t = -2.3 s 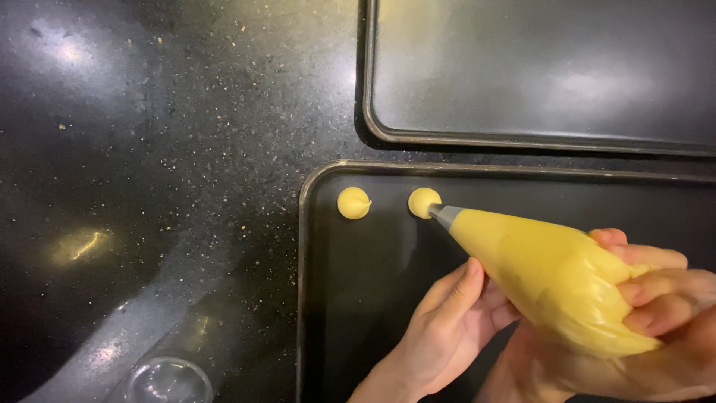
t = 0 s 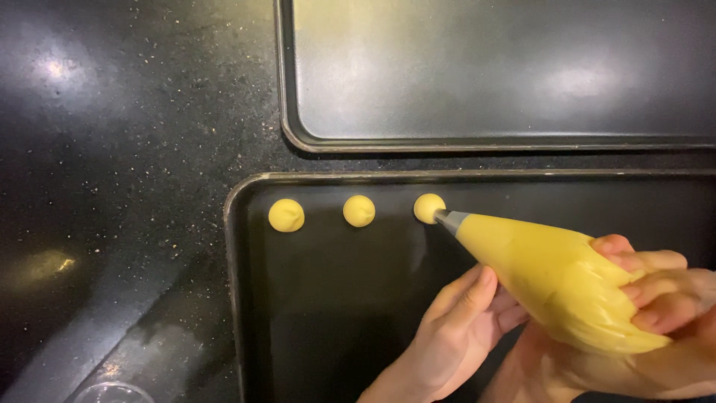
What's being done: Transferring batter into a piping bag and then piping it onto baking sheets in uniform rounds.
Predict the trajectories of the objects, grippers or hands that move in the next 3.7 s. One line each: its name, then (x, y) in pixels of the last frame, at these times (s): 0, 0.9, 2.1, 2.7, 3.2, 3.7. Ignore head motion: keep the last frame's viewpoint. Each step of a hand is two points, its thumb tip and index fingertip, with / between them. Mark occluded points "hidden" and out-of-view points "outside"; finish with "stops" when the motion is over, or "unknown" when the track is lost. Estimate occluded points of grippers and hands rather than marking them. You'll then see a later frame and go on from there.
piping bag of yellow batter: (554, 274) (612, 292) (584, 279) (606, 275) (642, 281) (634, 283)
left hand: (485, 272)/(533, 259) (569, 324)/(578, 260) (529, 276)/(561, 262) (565, 292)/(575, 249) (589, 275)/(619, 267) (582, 274)/(617, 271)

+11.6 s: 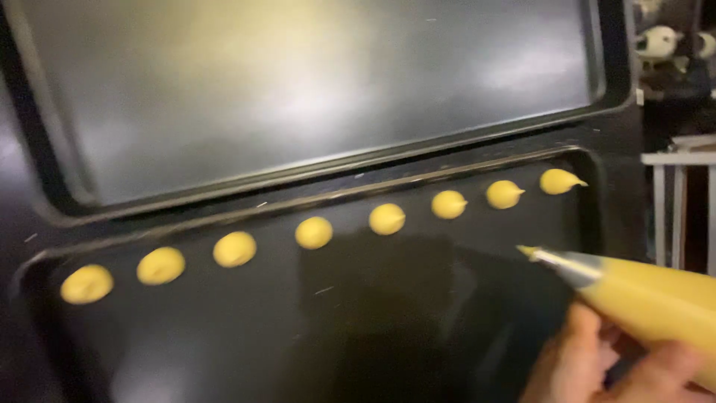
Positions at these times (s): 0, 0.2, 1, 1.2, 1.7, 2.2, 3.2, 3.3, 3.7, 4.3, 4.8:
piping bag of yellow batter: (654, 305) (490, 323) (247, 346) (257, 345) (263, 341) (270, 328) (311, 325) (315, 320) (325, 330) (333, 317) (325, 315)
left hand: (661, 348)/(634, 274) (471, 351)/(457, 278) (187, 348)/(233, 324) (177, 352)/(225, 332) (188, 355)/(230, 343) (173, 382)/(230, 309) (248, 329)/(299, 305) (246, 325)/(295, 304) (243, 335)/(295, 313) (248, 341)/(297, 306) (245, 361)/(301, 291)

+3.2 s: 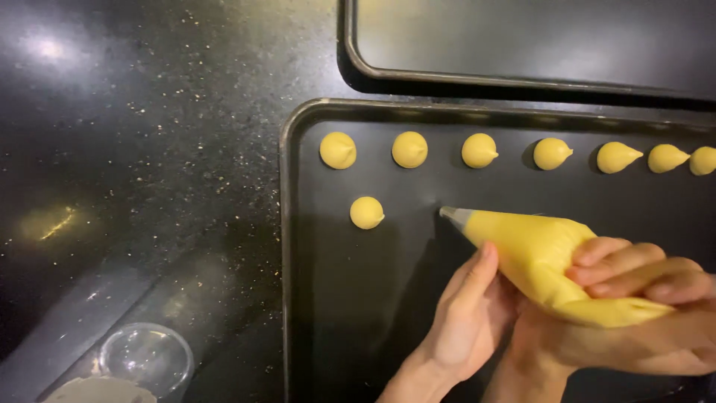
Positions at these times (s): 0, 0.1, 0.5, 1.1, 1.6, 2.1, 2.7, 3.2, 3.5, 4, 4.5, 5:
piping bag of yellow batter: (543, 257) (537, 255) (553, 264) (555, 255) (564, 249) (636, 273) (595, 261) (596, 257) (605, 248) (649, 273) (615, 260) (624, 262)
left hand: (489, 249)/(536, 236) (482, 246)/(529, 235) (493, 252)/(543, 240) (503, 257)/(540, 235) (523, 270)/(541, 223) (579, 276)/(588, 233) (540, 253)/(593, 240) (544, 252)/(591, 240) (558, 259)/(591, 228) (609, 296)/(612, 239) (573, 255)/(614, 251) (577, 258)/(617, 250)
right hand: outside/(640, 298) outside/(631, 298) (700, 319)/(652, 309) outside/(681, 287) outside/(670, 276) outside/(697, 282) outside/(698, 298) outside/(715, 283) outside outside outside (652, 287)/outside

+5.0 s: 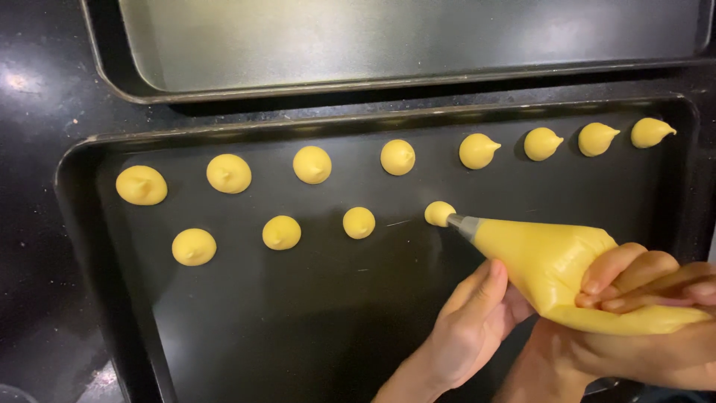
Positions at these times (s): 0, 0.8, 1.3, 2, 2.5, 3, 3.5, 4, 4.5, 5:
piping bag of yellow batter: (548, 265) (558, 254) outside hidden outside (608, 268) (582, 273) (588, 275) (604, 270) (639, 283)
left hand: (495, 265)/(544, 252) (518, 286)/(541, 235) (577, 364)/(587, 346) unknown
right hand: (576, 294)/(671, 279) outside/(684, 259) outside unknown

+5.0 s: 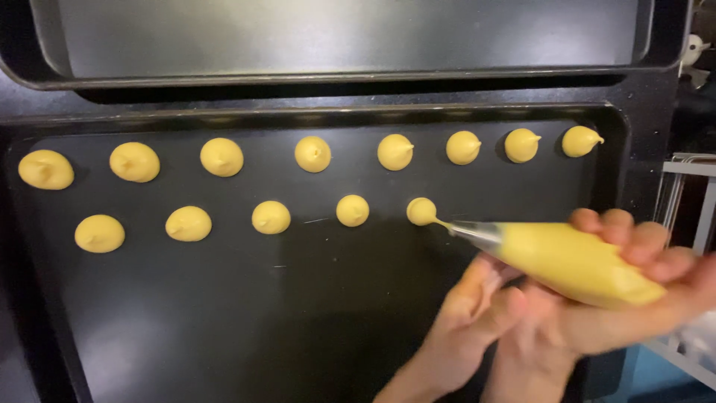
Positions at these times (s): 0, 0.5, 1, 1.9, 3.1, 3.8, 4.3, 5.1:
piping bag of yellow batter: (571, 260) (569, 253) (570, 256) (574, 246) (615, 258) (622, 254) (715, 319) (143, 332)
left hand: (516, 293)/(529, 238) (528, 253)/(567, 243) (531, 260)/(567, 253) (557, 274)/(567, 237) (585, 261)/(614, 248) (608, 278)/(619, 241) (680, 350)/(681, 293) (127, 330)/(177, 303)
right hand: outside/(637, 284) outside/(621, 283) outside/(625, 295) outside/(643, 272) outside/(687, 295) outside/(684, 292) outside (198, 396)/(165, 363)

